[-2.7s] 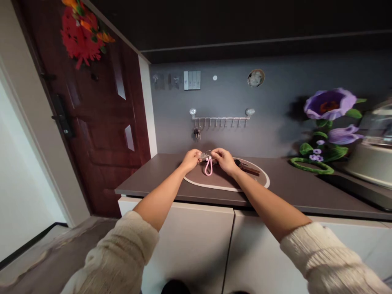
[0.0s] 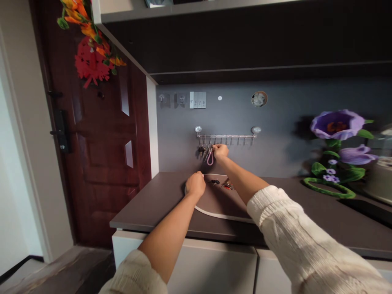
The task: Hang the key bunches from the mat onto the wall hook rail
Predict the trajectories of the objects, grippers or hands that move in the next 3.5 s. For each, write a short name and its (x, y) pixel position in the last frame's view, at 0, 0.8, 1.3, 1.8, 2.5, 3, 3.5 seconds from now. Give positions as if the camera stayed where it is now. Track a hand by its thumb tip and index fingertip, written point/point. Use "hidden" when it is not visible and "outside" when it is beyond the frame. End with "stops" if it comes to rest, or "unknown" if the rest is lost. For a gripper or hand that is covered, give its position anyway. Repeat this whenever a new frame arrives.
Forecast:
small black-headed key bunch: (215, 182) (215, 182) (215, 182) (217, 182) (216, 179) (219, 176) (221, 175)
left hand: (202, 175)/(202, 178) (204, 177)/(204, 179) (209, 181)/(208, 178) (213, 179)/(214, 179) (215, 176)/(215, 177) (219, 171)/(219, 172) (220, 170)/(220, 171)
right hand: (213, 146)/(212, 148) (219, 158)/(217, 159) (224, 177)/(221, 177) (223, 177)/(220, 178) (222, 178)/(219, 178) (223, 174)/(220, 173) (224, 171)/(222, 173)

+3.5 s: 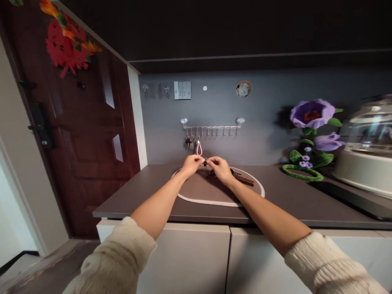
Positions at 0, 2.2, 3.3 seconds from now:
small black-headed key bunch: (205, 164) (201, 141) (201, 141)
left hand: (204, 160)/(205, 161) (201, 163)/(201, 164) (207, 173)/(210, 173)
right hand: (208, 160)/(207, 162) (209, 140)/(206, 141) (218, 169)/(214, 167)

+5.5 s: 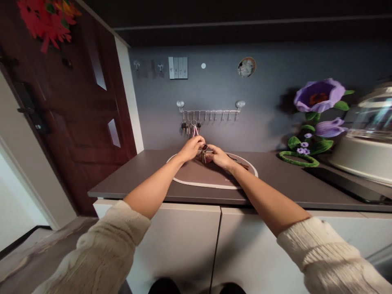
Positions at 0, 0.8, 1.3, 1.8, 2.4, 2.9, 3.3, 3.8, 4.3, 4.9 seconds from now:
key bunch with tan strap: (205, 153) (199, 146) (201, 148) (202, 149) (203, 149) (207, 133) stops
left hand: (202, 143)/(204, 146) (195, 139)/(199, 141) (198, 139)/(201, 139) (201, 143)/(204, 142) (201, 141)/(201, 139) (196, 140)/(198, 143) (198, 146)/(199, 149) (198, 147)/(198, 149) (198, 148)/(198, 151) (203, 154)/(204, 155)
right hand: (205, 155)/(201, 148) (208, 149)/(207, 147) (208, 148)/(207, 140) (206, 147)/(205, 145) (206, 144)/(205, 146) (208, 127)/(207, 130) unknown

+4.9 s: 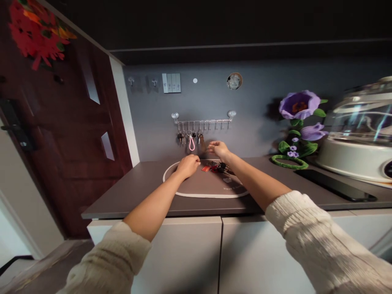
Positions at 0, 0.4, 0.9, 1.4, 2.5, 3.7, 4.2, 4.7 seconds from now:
key bunch with red cord: (208, 168) (208, 168) (213, 170) (205, 168) (200, 162) (202, 156) (202, 160) (204, 158)
left hand: (199, 163)/(200, 164) (209, 167)/(211, 169) (212, 171)/(213, 173) (198, 167)/(201, 171) (196, 149)/(197, 151) (197, 150)/(194, 149) (195, 151)/(193, 150) (203, 150)/(202, 152)
right hand: (209, 146)/(210, 144) (219, 154)/(218, 152) (224, 158)/(220, 156) (224, 160)/(220, 157) (217, 164)/(213, 162) (206, 164)/(208, 163) (210, 158)/(209, 159) (208, 146)/(208, 148)

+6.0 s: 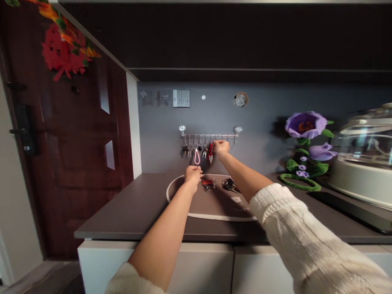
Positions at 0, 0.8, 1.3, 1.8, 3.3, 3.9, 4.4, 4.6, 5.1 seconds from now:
small silver key bunch: (209, 188) (209, 188) (209, 188) (210, 188) (210, 178) (213, 177) (222, 156) (222, 150) (216, 147)
left hand: (201, 167)/(201, 169) (201, 172)/(200, 173) (205, 178)/(205, 178) (207, 193)/(205, 189) (208, 174)/(208, 174) (209, 173)/(209, 173) (207, 177)/(208, 180) stops
right hand: (214, 141)/(213, 143) (216, 147)/(214, 147) (214, 166)/(213, 166) (213, 183)/(211, 186) (211, 175)/(211, 176) (215, 172)/(215, 174) (223, 154)/(225, 154) (222, 148)/(223, 148) (217, 142)/(217, 142)

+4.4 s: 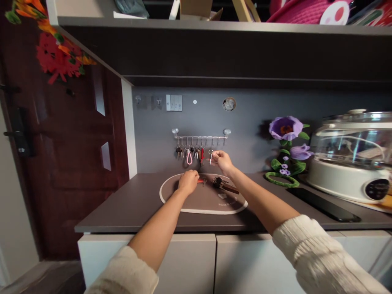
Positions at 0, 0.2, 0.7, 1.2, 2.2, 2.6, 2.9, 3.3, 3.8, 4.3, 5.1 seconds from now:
small silver key bunch: (211, 157) (211, 151) (207, 148) (208, 153) stops
black key bunch with dark brown strap: (222, 184) (222, 184) (222, 184) (222, 184) (222, 184) (222, 184) (216, 184) (215, 184) (215, 185) (216, 182) (210, 180)
left hand: (198, 176)/(199, 178) (198, 177)/(199, 180) (198, 176)/(198, 180) (198, 177)/(197, 180) (202, 177)/(202, 178) (203, 179)/(203, 180) (204, 180)/(204, 181) (206, 181)/(206, 182) (207, 178)/(207, 179) (209, 177)/(210, 179) (206, 170)/(205, 173)
right hand: (212, 154)/(213, 155) (212, 149)/(213, 149) (208, 143)/(208, 144) (209, 148)/(209, 148) (214, 154)/(214, 153) (215, 172)/(216, 172) (219, 181)/(215, 180) (217, 181)/(214, 181) (213, 177)/(213, 178) (211, 173)/(211, 173) (210, 176)/(211, 175)

